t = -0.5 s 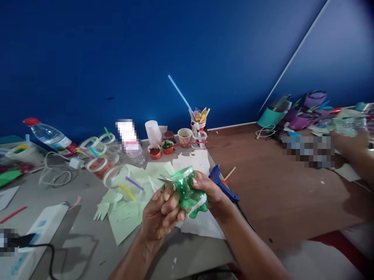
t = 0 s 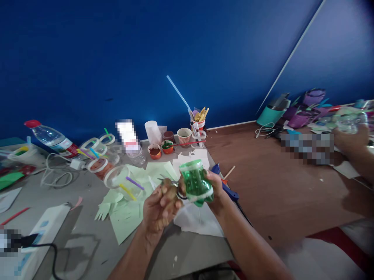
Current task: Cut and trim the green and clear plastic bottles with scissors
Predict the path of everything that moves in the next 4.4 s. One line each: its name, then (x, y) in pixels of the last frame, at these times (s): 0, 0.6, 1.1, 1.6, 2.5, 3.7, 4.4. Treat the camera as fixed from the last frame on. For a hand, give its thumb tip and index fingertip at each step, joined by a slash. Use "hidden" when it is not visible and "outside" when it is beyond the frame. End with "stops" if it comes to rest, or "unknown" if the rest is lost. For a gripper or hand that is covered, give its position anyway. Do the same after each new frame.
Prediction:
green cut plastic bottle base: (196, 183) (193, 167) (187, 170) (185, 168) (184, 171) (212, 181) (190, 175)
thin white tape strip: (200, 196) hidden hidden hidden hidden (194, 208) (189, 186)
left hand: (165, 192)/(161, 195) (159, 175)/(161, 175) (169, 178)/(163, 167) (180, 184)/(175, 172) (183, 187)/(185, 194) (172, 215)/(175, 230) (179, 187)/(179, 191)
right hand: (203, 176)/(183, 179) (190, 171)/(189, 157) (186, 168)/(184, 160) (184, 169)/(188, 152) (180, 173)/(183, 167) (226, 165)/(192, 175) (196, 170)/(182, 164)

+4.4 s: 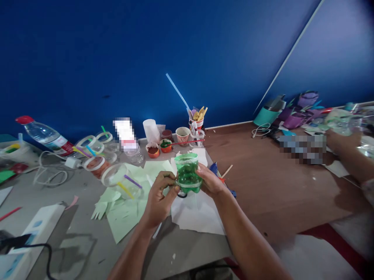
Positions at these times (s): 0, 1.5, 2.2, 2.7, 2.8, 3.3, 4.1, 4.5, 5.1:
green cut plastic bottle base: (188, 173) (184, 180) (212, 161) (195, 166) (194, 166) stops
thin white tape strip: (187, 185) (177, 193) (174, 183) (173, 183) (172, 185) (170, 193) (161, 217) (162, 226) (195, 231)
left hand: (178, 186)/(177, 190) (155, 201)/(155, 208) (159, 185)/(161, 195) (175, 185)/(174, 186) (170, 180)/(173, 187) (170, 180)/(167, 187) (162, 205)/(162, 193) (166, 205)/(170, 200) (185, 236)/(199, 219)
right hand: (195, 168)/(181, 163) (190, 173)/(177, 170) (230, 152)/(204, 145) (203, 163)/(192, 151) (200, 160)/(191, 150) (199, 159)/(194, 148) (199, 158)/(194, 151) stops

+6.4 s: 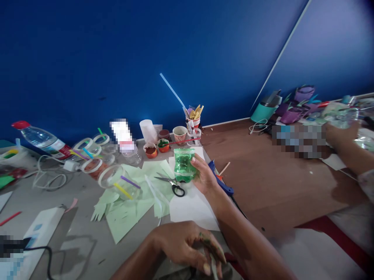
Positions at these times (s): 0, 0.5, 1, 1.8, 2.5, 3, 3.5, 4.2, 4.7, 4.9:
thin white tape strip: (214, 269) (210, 271) (212, 270) (214, 268) hidden hidden hidden (211, 270) (202, 214) (200, 200)
left hand: (215, 276)/(226, 270) (220, 269)/(219, 254) outside/(219, 271) (207, 262)/(222, 273) (223, 270)/(220, 260) (215, 267)/(209, 262) (216, 257)/(213, 252) (206, 253)/(218, 253) (176, 190)/(178, 186) (171, 186)/(176, 180)

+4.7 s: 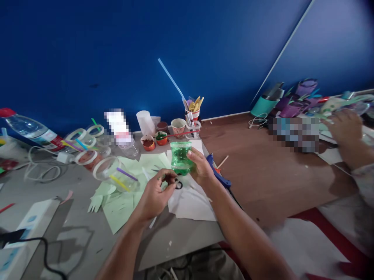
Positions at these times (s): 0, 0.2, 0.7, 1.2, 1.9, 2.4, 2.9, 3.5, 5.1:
green cut plastic bottle base: (182, 158) (187, 155) (190, 153) (188, 153) (187, 155) (186, 155) (185, 156) (178, 161) (173, 165)
thin white tape strip: (200, 205) (197, 192) (197, 248) hidden hidden hidden hidden hidden hidden
left hand: (173, 183)/(175, 179) (169, 179)/(174, 173) (186, 246)/(205, 209) outside/(206, 278) outside outside (222, 262)/(224, 256) (168, 175)/(171, 173) (158, 175)/(162, 176)
right hand: (186, 151)/(183, 147) (192, 148)/(189, 145) (198, 146)/(190, 144) (196, 147)/(188, 146) (195, 148)/(189, 147) (194, 148)/(188, 148) (193, 149)/(186, 146) (180, 157)/(178, 150) (179, 155)/(175, 160)

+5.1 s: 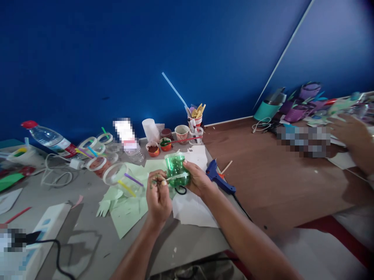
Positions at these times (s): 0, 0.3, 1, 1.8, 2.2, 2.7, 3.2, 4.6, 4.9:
left hand: (163, 180)/(167, 181) (161, 181)/(164, 182) (165, 181)/(167, 173) (162, 179)/(164, 182) (159, 177)/(158, 180) (160, 179)/(162, 179) (171, 184)/(167, 173) (166, 180)/(167, 179) (161, 179)/(163, 179)
right hand: (183, 161)/(179, 166) (183, 162)/(177, 167) (182, 160)/(179, 165) (182, 163)/(175, 169) (183, 160)/(175, 167) (185, 163)/(178, 161) (186, 160)/(181, 157) stops

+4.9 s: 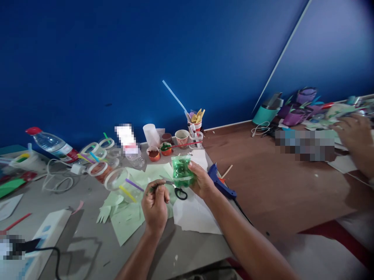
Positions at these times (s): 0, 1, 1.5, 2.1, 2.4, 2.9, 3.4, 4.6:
left hand: (162, 184)/(164, 184) (161, 184)/(165, 190) (165, 190)/(165, 187) (166, 189)/(171, 195) (167, 188)/(166, 182) (162, 194)/(167, 187) (169, 197)/(174, 189) (167, 190)/(167, 184)

